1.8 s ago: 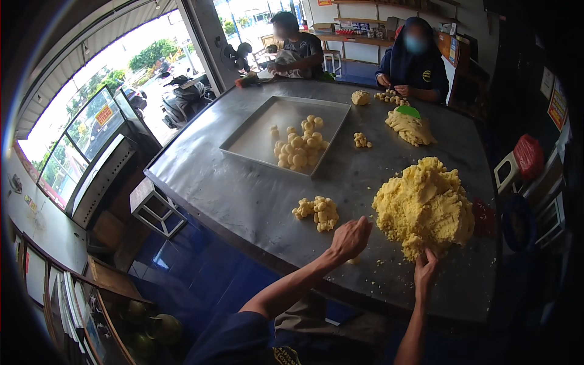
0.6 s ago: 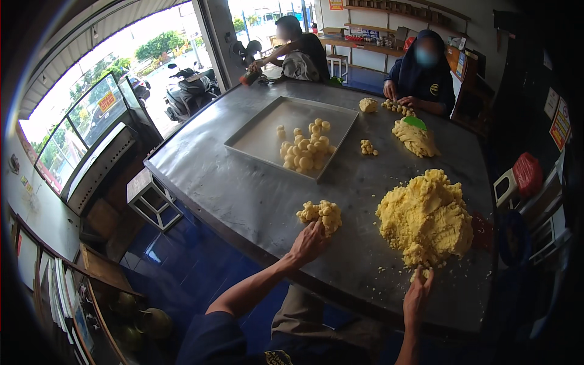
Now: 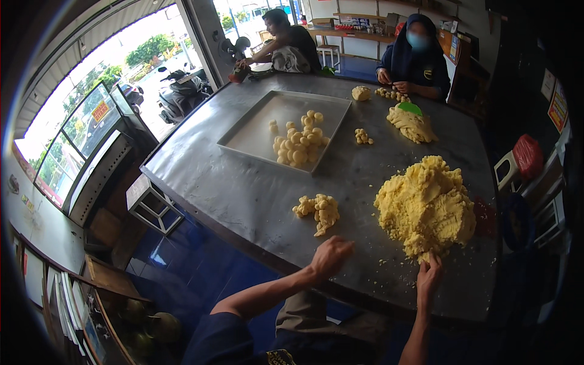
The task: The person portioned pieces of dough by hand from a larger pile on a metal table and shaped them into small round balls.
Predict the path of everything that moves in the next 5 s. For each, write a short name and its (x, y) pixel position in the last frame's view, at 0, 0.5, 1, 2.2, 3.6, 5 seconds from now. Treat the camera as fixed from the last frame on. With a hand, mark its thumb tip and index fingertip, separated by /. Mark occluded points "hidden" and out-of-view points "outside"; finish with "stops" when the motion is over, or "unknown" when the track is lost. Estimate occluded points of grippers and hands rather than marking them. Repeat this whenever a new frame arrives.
small dough ball: hidden hidden hidden (354, 255) (381, 258) hidden
left hand: (352, 254)/(352, 243) (379, 237)/(372, 220) (365, 240)/(364, 231) (350, 249)/(350, 248) (376, 272)/(377, 264) (357, 248)/(352, 246)
right hand: (425, 263)/(431, 250) (431, 266)/(437, 251) (426, 262)/(427, 254) (387, 281)/(381, 271) (373, 265)/(377, 242) (414, 257)/(425, 243)

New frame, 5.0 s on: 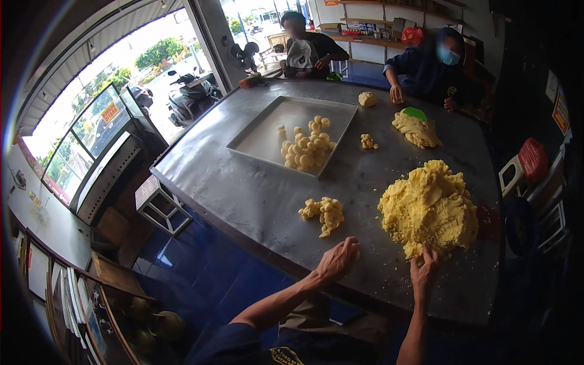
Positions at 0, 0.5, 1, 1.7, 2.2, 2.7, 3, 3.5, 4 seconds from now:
left hand: (358, 249)/(354, 248) (359, 252)/(360, 242) (335, 226)/(341, 213) (329, 222)/(324, 218) (333, 227)/(330, 216) (310, 226)/(311, 221) (352, 242)/(353, 234) (377, 242)/(372, 227) (373, 247)/(372, 234)
right hand: (416, 259)/(426, 245) (417, 263)/(429, 245) (419, 261)/(425, 247) (427, 266)/(431, 251) (422, 265)/(427, 254) (424, 270)/(428, 260) (428, 264)/(431, 254) (429, 271)/(431, 260) (434, 268)/(438, 258)

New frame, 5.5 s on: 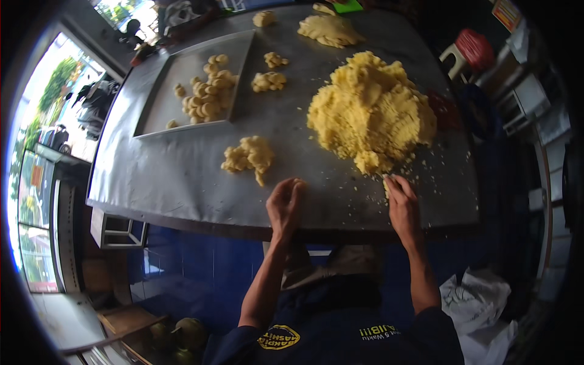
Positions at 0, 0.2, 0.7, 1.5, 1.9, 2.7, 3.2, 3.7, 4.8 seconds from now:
small dough ball: (298, 182) (301, 182) (306, 183) (334, 182) (332, 180) (335, 186) (336, 185) (333, 186) hidden
left hand: (301, 184)/(298, 179) (300, 182)/(299, 180) (302, 180)/(304, 178) (336, 191)/(332, 182) (337, 190)/(333, 178) (345, 190)/(339, 181) (347, 189)/(339, 180) (340, 189)/(335, 179) (323, 187)/(323, 183)
right hand: (395, 193)/(389, 179) (374, 193)/(366, 181) (355, 198)/(344, 184) (341, 189)/(337, 180) (336, 191)/(332, 183) (367, 173)/(368, 157) (385, 163)/(385, 153) (340, 188)/(336, 180) (382, 172)/(383, 163)

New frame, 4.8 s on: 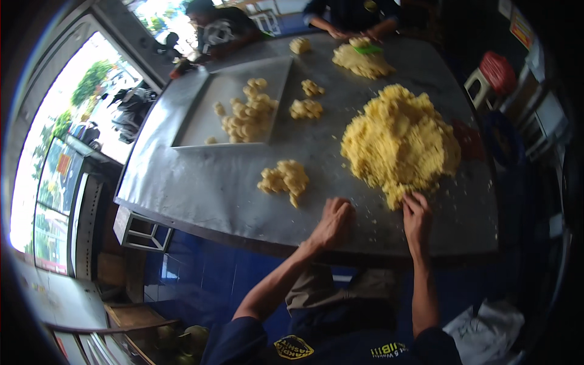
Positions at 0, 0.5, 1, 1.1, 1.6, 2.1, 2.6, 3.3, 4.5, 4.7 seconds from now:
small dough ball: hidden (339, 212) (331, 226) hidden hidden hidden hidden hidden hidden hidden
left hand: (352, 214)/(352, 211) (341, 182)/(338, 184) (329, 215)/(327, 202) (299, 187)/(288, 176) (286, 179)/(280, 178) (294, 171)/(296, 164) (347, 181)/(336, 178) (344, 189)/(339, 182) (357, 215)/(355, 208) (357, 219)/(351, 210)
right hand: (407, 202)/(409, 193) (401, 196)/(411, 181) (405, 204)/(414, 183) (403, 204)/(416, 182) (413, 200)/(412, 187) (412, 216)/(412, 197) (413, 200)/(413, 187) (400, 221)/(394, 212) (363, 219)/(359, 204) (361, 219)/(358, 207)

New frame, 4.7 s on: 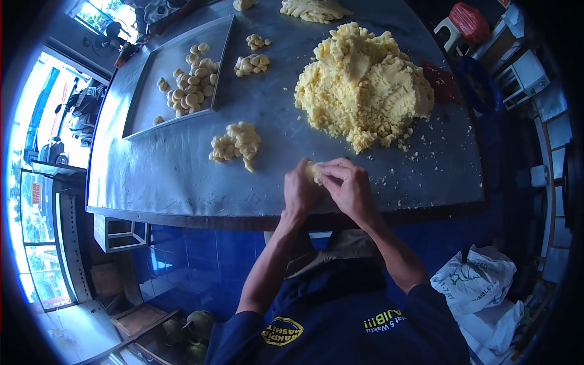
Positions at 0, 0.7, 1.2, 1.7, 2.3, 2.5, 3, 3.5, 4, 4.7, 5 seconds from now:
small dough ball: (314, 172) (317, 180) (302, 168) (293, 170) (303, 180) (219, 106) hidden hidden hidden hidden hidden
small dough ball: hidden hidden hidden hidden hidden hidden hidden hidden hidden (298, 168) (330, 161)
left hand: (322, 175)/(314, 166) (326, 172)/(322, 173) (301, 164)/(308, 163) (284, 161)/(284, 163) (297, 179)/(294, 162) (233, 145)/(218, 129) (231, 126)/(224, 122) (313, 146)/(297, 138) (311, 144)/(305, 133) (294, 167)/(288, 164) (325, 155)/(323, 149)
right hand: (325, 175)/(319, 163) (349, 159)/(350, 138) (360, 146)/(357, 135) (387, 140)/(385, 124) (387, 146)/(385, 132) (385, 141)/(391, 119) (378, 142)/(380, 126) (389, 151)/(389, 134) (391, 148)/(388, 140) (396, 164)/(390, 150) (364, 161)/(360, 144)

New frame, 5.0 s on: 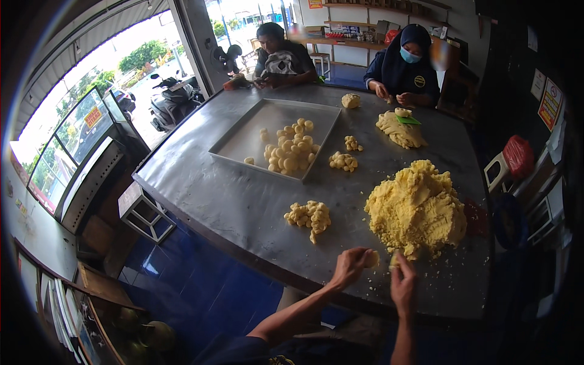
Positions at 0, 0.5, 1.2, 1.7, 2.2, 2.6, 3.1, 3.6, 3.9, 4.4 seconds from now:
small dough ball: (372, 259) (367, 261) (368, 266) (364, 261) (356, 260) (346, 259) (348, 261) hidden hidden hidden
left hand: (371, 253)/(370, 249) (365, 269)/(366, 259) (369, 272)/(368, 262) (369, 255)/(364, 262) (360, 260)/(362, 258) (346, 255)/(347, 251) (355, 240)/(353, 231) (303, 202)/(302, 195) (311, 204)/(308, 201) (352, 239)/(345, 235)
right hand: (398, 267)/(399, 253) (372, 266)/(371, 257) (371, 265)/(375, 254) (406, 254)/(409, 243) (410, 261)/(411, 254) (411, 261)/(413, 245) (409, 263)/(411, 249) (407, 260)/(407, 246) (418, 263)/(422, 248) (414, 264)/(415, 253)

